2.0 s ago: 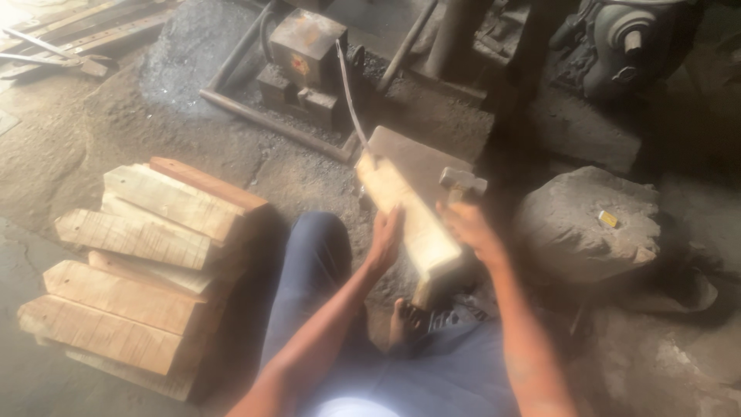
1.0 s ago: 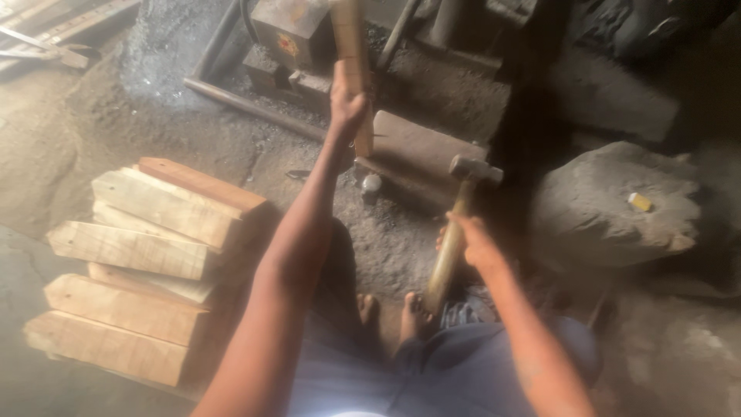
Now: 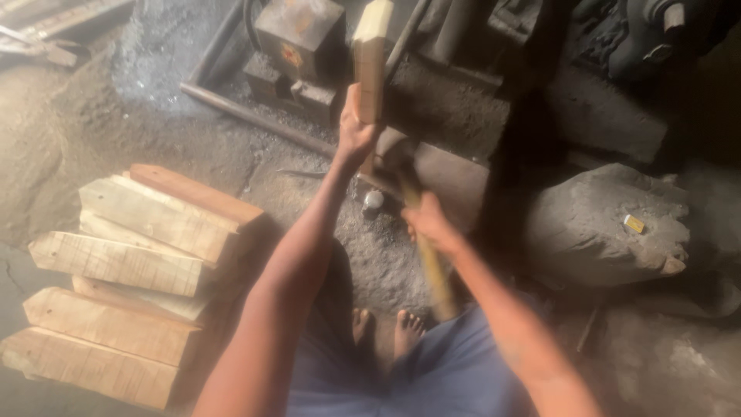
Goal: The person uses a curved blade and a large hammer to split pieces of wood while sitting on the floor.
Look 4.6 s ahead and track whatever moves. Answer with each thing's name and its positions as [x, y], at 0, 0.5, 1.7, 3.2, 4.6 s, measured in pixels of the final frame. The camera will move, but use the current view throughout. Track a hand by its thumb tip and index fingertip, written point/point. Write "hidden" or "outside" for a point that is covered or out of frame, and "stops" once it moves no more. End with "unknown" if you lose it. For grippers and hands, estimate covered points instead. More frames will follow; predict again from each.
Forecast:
large hammer with wooden handle: [417, 208] [468, 150] [597, 179] [644, 206] [518, 212]
wooden board with attached curved blade: [370, 79] [360, 83] [401, 148] [428, 168] [424, 168]
left hand: [382, 115]/[372, 89] [381, 107]/[367, 89] [405, 138]/[387, 155] [421, 160]/[420, 160] [428, 182]/[441, 160]
right hand: [410, 201]/[417, 192] [432, 183]/[433, 193] [547, 187]/[563, 185] [584, 205]/[592, 203] [497, 217]/[512, 216]

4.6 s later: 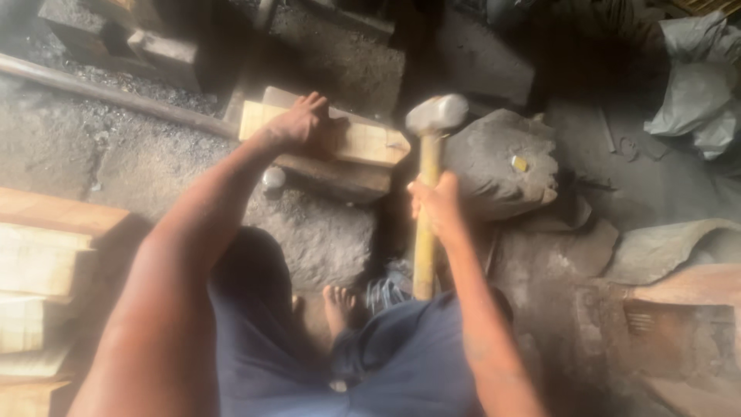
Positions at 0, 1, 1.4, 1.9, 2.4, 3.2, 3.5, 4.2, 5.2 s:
large hammer with wooden handle: [430, 174] [466, 169] [553, 142] [656, 150] [489, 151] [382, 239] [387, 233] [382, 221] [459, 106]
wooden board with attached curved blade: [326, 134] [332, 136] [331, 131] [331, 135] [331, 136] [340, 149] [332, 170] [309, 236] [313, 246]
left hand: [333, 150]/[343, 124] [334, 145]/[349, 121] [334, 159]/[349, 120] [332, 159]/[347, 119] [334, 155]/[351, 123] [353, 179]/[352, 128] [353, 185]/[333, 152] [312, 251]/[308, 261] [318, 251]/[310, 256]
right hand: [411, 182]/[424, 179] [437, 187]/[443, 189] [448, 156]/[452, 160] [619, 116]/[630, 128] [466, 156]/[462, 168] [367, 245]/[379, 237] [375, 238]/[388, 229] [365, 223]/[376, 220] [415, 121]/[427, 123]

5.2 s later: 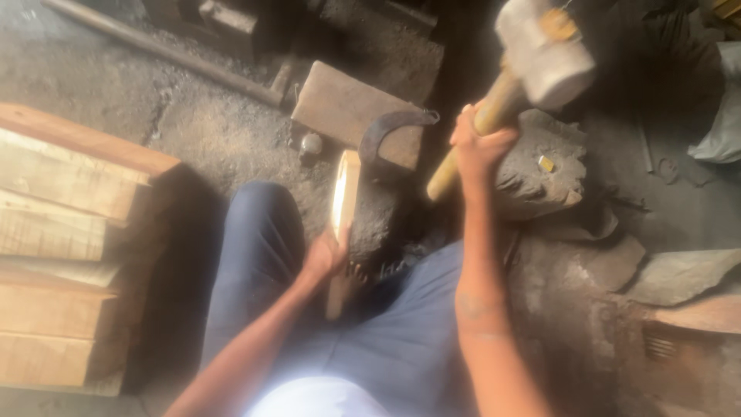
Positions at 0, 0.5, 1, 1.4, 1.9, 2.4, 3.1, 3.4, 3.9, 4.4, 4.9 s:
large hammer with wooden handle: [500, 102] [500, 119] [431, 184] [409, 180] [408, 185] [517, 113] [387, 161] [436, 100] [390, 158] [448, 95] [434, 79]
wooden board with attached curved blade: [343, 220] [339, 227] [348, 242] [364, 244] [310, 227] [307, 226] [296, 216] [295, 212] [282, 211] [283, 199] [261, 218]
left hand: [346, 225]/[337, 230] [342, 231]/[337, 237] [335, 216]/[356, 231] [342, 217]/[384, 224] [301, 205]/[326, 209] [304, 211]/[313, 225] [312, 203]/[305, 199] [301, 206]/[307, 193] [304, 195]/[306, 194] [297, 200]/[299, 188] [281, 211]/[283, 212]
right hand: [456, 112]/[467, 115] [461, 125]/[473, 130] [416, 185]/[426, 181] [401, 188]/[410, 182] [392, 184]/[401, 183] [482, 95]/[490, 99] [401, 137]/[393, 157] [444, 111]/[421, 120] [379, 158]/[396, 158] [405, 103]/[412, 101] [413, 106]/[415, 111]

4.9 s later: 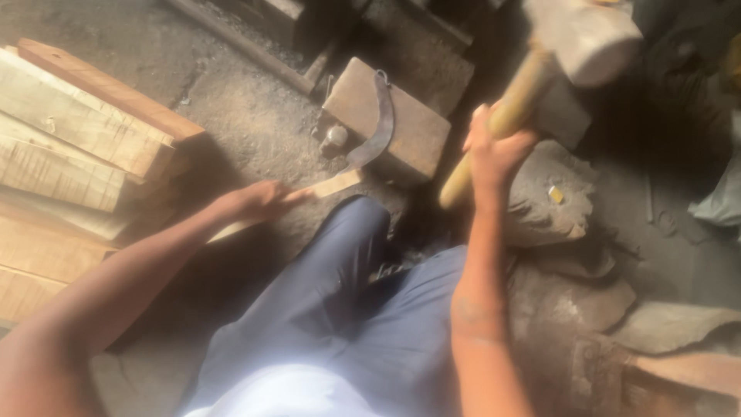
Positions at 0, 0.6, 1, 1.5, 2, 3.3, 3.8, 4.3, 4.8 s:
large hammer with wooden handle: [521, 95] [538, 79] [410, 155] [434, 179] [424, 161] [425, 195] stops
wooden board with attached curved blade: [289, 200] [269, 224] [262, 241] [161, 318] outside hidden hidden hidden hidden
curved metal blade: hidden hidden hidden hidden hidden hidden hidden [511, 299] [518, 286]
left hand: [311, 197]/[310, 198] [281, 222]/[280, 217] [274, 245]/[275, 236] [170, 351]/[139, 311] outside [325, 197]/[319, 199] [285, 228]/[277, 221] [265, 229]/[249, 221] [450, 272]/[488, 226]
right hand: [470, 118]/[470, 123] [472, 88]/[486, 90] [392, 167]/[398, 167] [412, 187]/[445, 181] [411, 168]/[431, 172] outside [452, 370]/[453, 377] [517, 331]/[520, 337] [583, 301]/[577, 300]

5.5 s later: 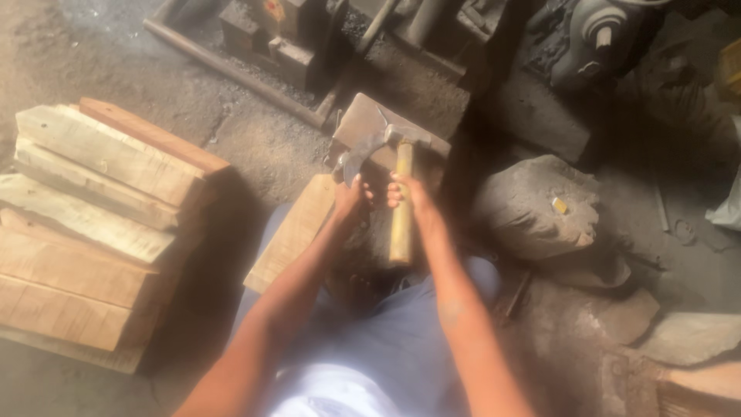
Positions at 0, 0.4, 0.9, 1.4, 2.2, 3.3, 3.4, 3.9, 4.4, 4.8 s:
large hammer with wooden handle: [402, 185] [514, 117] [404, 162] [423, 139] [519, 137] [459, 146] [412, 177] [427, 189] [431, 191] [433, 183]
curved metal blade: [353, 162] [359, 155] [359, 155] [358, 155] [383, 122] [348, 164] [348, 162] [380, 164] [382, 161] [400, 180]
left hand: [359, 176]/[365, 185] [362, 176]/[368, 187] [361, 173]/[365, 182] [360, 175]/[366, 188] [361, 127]/[360, 124] [330, 182]/[330, 196] [330, 180]/[332, 193] [366, 187]/[368, 192] [372, 179]/[372, 196] [405, 186]/[405, 189]
right hand: [395, 177]/[393, 175] [477, 139]/[492, 130] [392, 169]/[402, 163] [427, 143]/[446, 138] [482, 154]/[495, 156] [424, 172]/[431, 170] [404, 195]/[409, 194] [414, 196]/[427, 195] [415, 174]/[424, 158] [387, 174]/[394, 158]

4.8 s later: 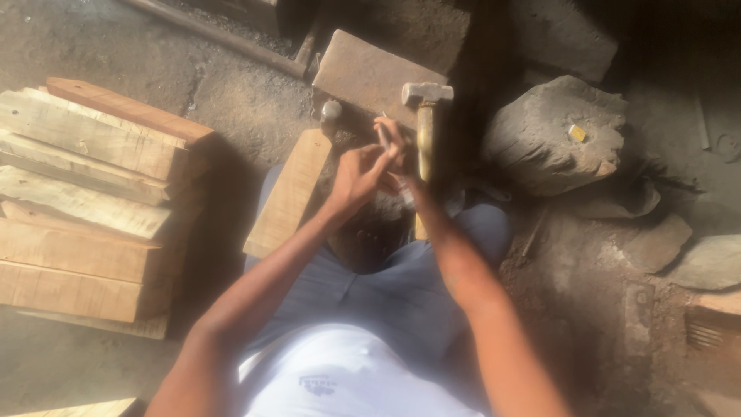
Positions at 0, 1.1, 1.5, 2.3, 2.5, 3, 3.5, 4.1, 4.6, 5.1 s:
large hammer with wooden handle: [425, 145] [425, 145] [425, 145] [425, 145] [425, 145] [425, 145] [431, 141] [452, 106] [431, 93] [408, 161]
pointed wooden board: [288, 193] [279, 191] [298, 179] [361, 174] stops
curved metal blade: [386, 145] [460, 81] [457, 80] [401, 14] [392, 16] [387, 20] [395, 11] [385, 17] stops
left hand: [390, 151]/[392, 153] [291, 190]/[268, 166] [309, 192]/[298, 174] [369, 173]/[346, 155] [369, 172]/[347, 154] [368, 50]/[346, 36] [394, 26]/[393, 24] [386, 22]/[387, 22] [383, 27]/[383, 18] [389, 29]/[378, 18]
right hand: [373, 136]/[380, 116] [427, 137]/[425, 125] [430, 123]/[432, 113] [389, 51]/[386, 44] [383, 52]/[379, 47] [391, 69]/[409, 60] [430, 116]/[425, 123] [415, 118]/[420, 117] [416, 119]/[420, 113] [395, 158]/[410, 158]

